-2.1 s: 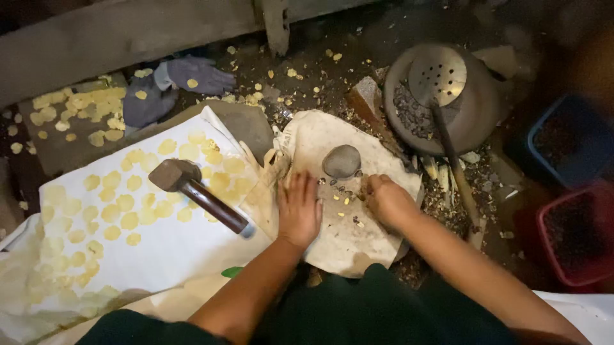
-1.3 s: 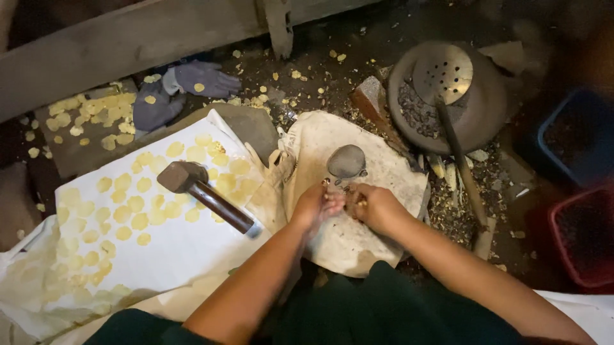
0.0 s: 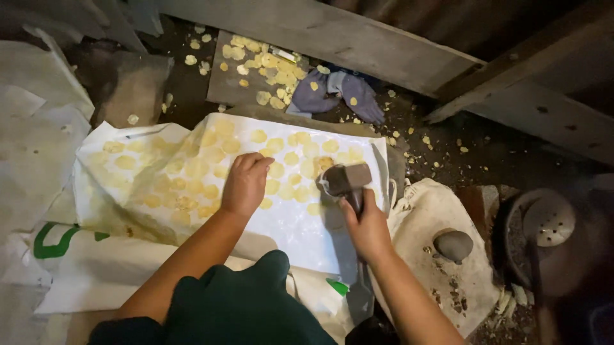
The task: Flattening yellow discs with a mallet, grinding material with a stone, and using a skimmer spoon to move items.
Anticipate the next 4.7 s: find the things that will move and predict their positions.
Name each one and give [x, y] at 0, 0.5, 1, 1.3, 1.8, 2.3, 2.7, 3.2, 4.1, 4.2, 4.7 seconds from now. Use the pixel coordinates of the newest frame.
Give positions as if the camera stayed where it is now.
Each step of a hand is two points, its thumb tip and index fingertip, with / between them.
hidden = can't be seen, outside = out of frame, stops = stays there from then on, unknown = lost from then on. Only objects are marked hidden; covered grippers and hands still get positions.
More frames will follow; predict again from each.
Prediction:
square-headed mallet with dark handle: [351, 195] [341, 171] [290, 135] [290, 116] [276, 113] [258, 127] [252, 122] [268, 121] [259, 135] [259, 127] [254, 151]
left hand: [268, 168]/[272, 162] [271, 134]/[271, 129] [254, 169]/[249, 153] [256, 169]/[257, 165] [241, 129]/[233, 109] [257, 169]/[250, 160] [251, 164]/[246, 160] [245, 145]/[240, 142] [233, 160]/[238, 149] [238, 149]/[232, 130] [196, 155]/[174, 136]
right hand: [342, 203]/[356, 199] [327, 178]/[340, 178] [277, 141]/[296, 138] [281, 126]/[299, 119] [267, 122]/[284, 125] [248, 131]/[265, 124] [243, 131]/[261, 125] [260, 133]/[278, 128] [255, 144]/[273, 141] [256, 134]/[272, 139] [252, 165]/[271, 157]

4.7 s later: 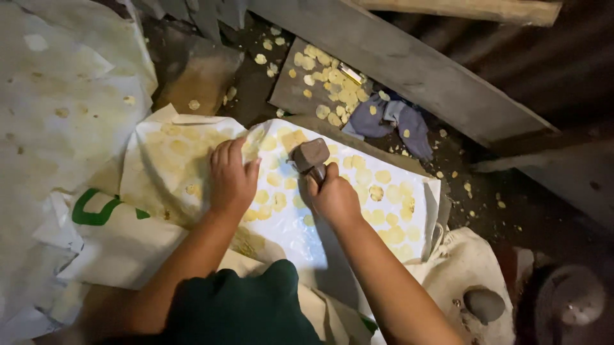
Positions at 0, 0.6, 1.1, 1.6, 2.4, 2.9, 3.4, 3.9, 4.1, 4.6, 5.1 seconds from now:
square-headed mallet with dark handle: [318, 171] [327, 189] [370, 299] [369, 262] [368, 258] [376, 258] stops
long-handled metal skimmer spoon: [568, 324] [568, 324] [568, 324] [568, 324] [568, 324] [568, 324] outside outside outside outside outside
white plastic sheet with yellow discs: [305, 206] [305, 207] [294, 206] [297, 168] [307, 167] stops
left hand: [259, 161]/[244, 139] [257, 134]/[261, 121] [250, 119]/[242, 115] [275, 50]/[268, 33] outside/[219, 327] unknown
right hand: [309, 182]/[326, 177] [321, 202]/[336, 199] [359, 308]/[370, 315] [358, 275]/[373, 260] [350, 254]/[367, 249] [429, 253]/[433, 254] outside outside outside outside outside

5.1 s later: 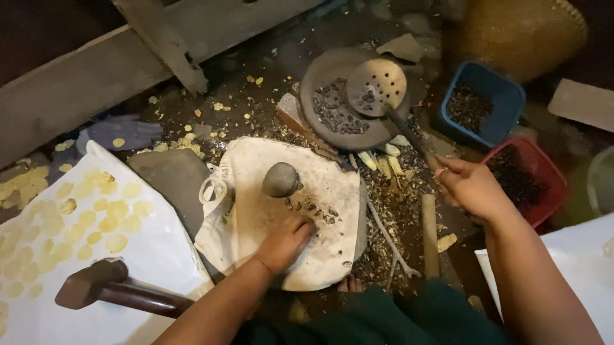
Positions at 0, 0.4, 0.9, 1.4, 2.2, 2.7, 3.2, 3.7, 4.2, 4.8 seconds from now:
long-handled metal skimmer spoon: [405, 128] [383, 133] [384, 131] [388, 138] [388, 137] [358, 179] [402, 112] [393, 139] [393, 121] [376, 134]
left hand: [312, 234]/[311, 227] [278, 213]/[272, 211] [306, 227]/[311, 211] [287, 211]/[284, 207] [290, 214]/[285, 208] [299, 222]/[250, 195] [289, 219]/[268, 198] [283, 219]/[276, 200] [284, 224]/[274, 202] [289, 226]/[276, 205]
right hand: [440, 171]/[433, 157] [429, 174]/[421, 160] [424, 173]/[421, 160] [431, 172]/[432, 167] [432, 177]/[435, 168] [435, 239]/[431, 216] [454, 186]/[454, 157] [429, 168]/[420, 157] [425, 186]/[423, 159] [292, 198]/[264, 179]

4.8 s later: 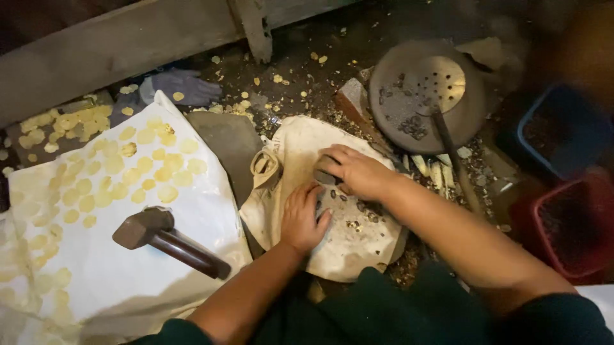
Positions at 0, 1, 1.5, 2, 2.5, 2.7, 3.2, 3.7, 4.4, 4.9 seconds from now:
round grey stone: [328, 170] [364, 192] [360, 196] [350, 181] [354, 192] [334, 191] [343, 187] [335, 177] [322, 188] [329, 178]
left hand: [330, 211]/[321, 187] [330, 196]/[329, 190] [328, 205]/[324, 184] [320, 200]/[325, 191] [335, 197]/[330, 189] [320, 195]/[320, 182] [324, 195]/[323, 188] [316, 202]/[318, 191] [312, 195]/[310, 187] [311, 191]/[310, 185]
right hand: [342, 184]/[319, 160] [355, 199]/[362, 181] [356, 212]/[356, 187] [346, 191]/[347, 173] [352, 203]/[352, 182] [333, 204]/[331, 183] [341, 200]/[341, 180] [331, 193]/[334, 171] [321, 199]/[321, 177] [327, 186]/[333, 171]

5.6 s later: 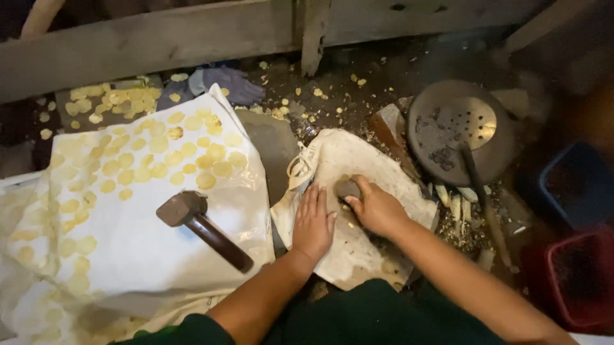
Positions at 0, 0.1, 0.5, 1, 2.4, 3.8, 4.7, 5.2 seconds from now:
square-headed mallet with dark handle: [202, 228] [202, 228] [202, 228] [202, 228] [202, 228] [202, 228] [230, 213] [200, 199]
round grey stone: [348, 189] [351, 190] [349, 189] [368, 179] stops
left hand: [334, 212]/[323, 188] [336, 213]/[324, 188] [335, 213]/[325, 189] [334, 213]/[325, 189] [349, 217]/[353, 214] [370, 189]/[377, 189] [192, 194]/[193, 189] [182, 220]/[174, 208]
right hand: [347, 198]/[352, 181] [351, 195]/[356, 180] [351, 199]/[354, 181] [338, 205]/[338, 201] [374, 216]/[372, 216] [412, 197]/[407, 183] [235, 221]/[251, 209] [204, 204]/[224, 189]

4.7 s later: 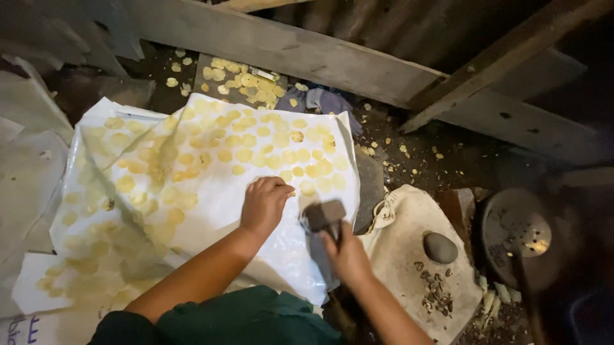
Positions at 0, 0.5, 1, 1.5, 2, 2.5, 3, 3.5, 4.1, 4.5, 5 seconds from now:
square-headed mallet with dark handle: [330, 230] [305, 205] [306, 201] [297, 209] [290, 204] [287, 186] [288, 176] [282, 183] [294, 170] [265, 178] [265, 177]
left hand: [291, 196]/[292, 192] [274, 215]/[272, 202] [269, 201]/[272, 194] [254, 194]/[254, 186] [240, 202]/[246, 196] [246, 184]/[245, 162] [248, 220]/[242, 203] [219, 208]/[223, 198] [245, 183]/[236, 158] [221, 188]/[222, 174] [220, 191]/[226, 186]
right hand: [322, 237]/[335, 231] [298, 210]/[315, 202] [299, 205]/[316, 201] [289, 215]/[308, 206] [285, 210]/[302, 204] [286, 194]/[299, 193] [279, 184]/[298, 182] [276, 192]/[294, 189] [285, 179]/[294, 177] [259, 184]/[277, 181] [262, 184]/[279, 179]

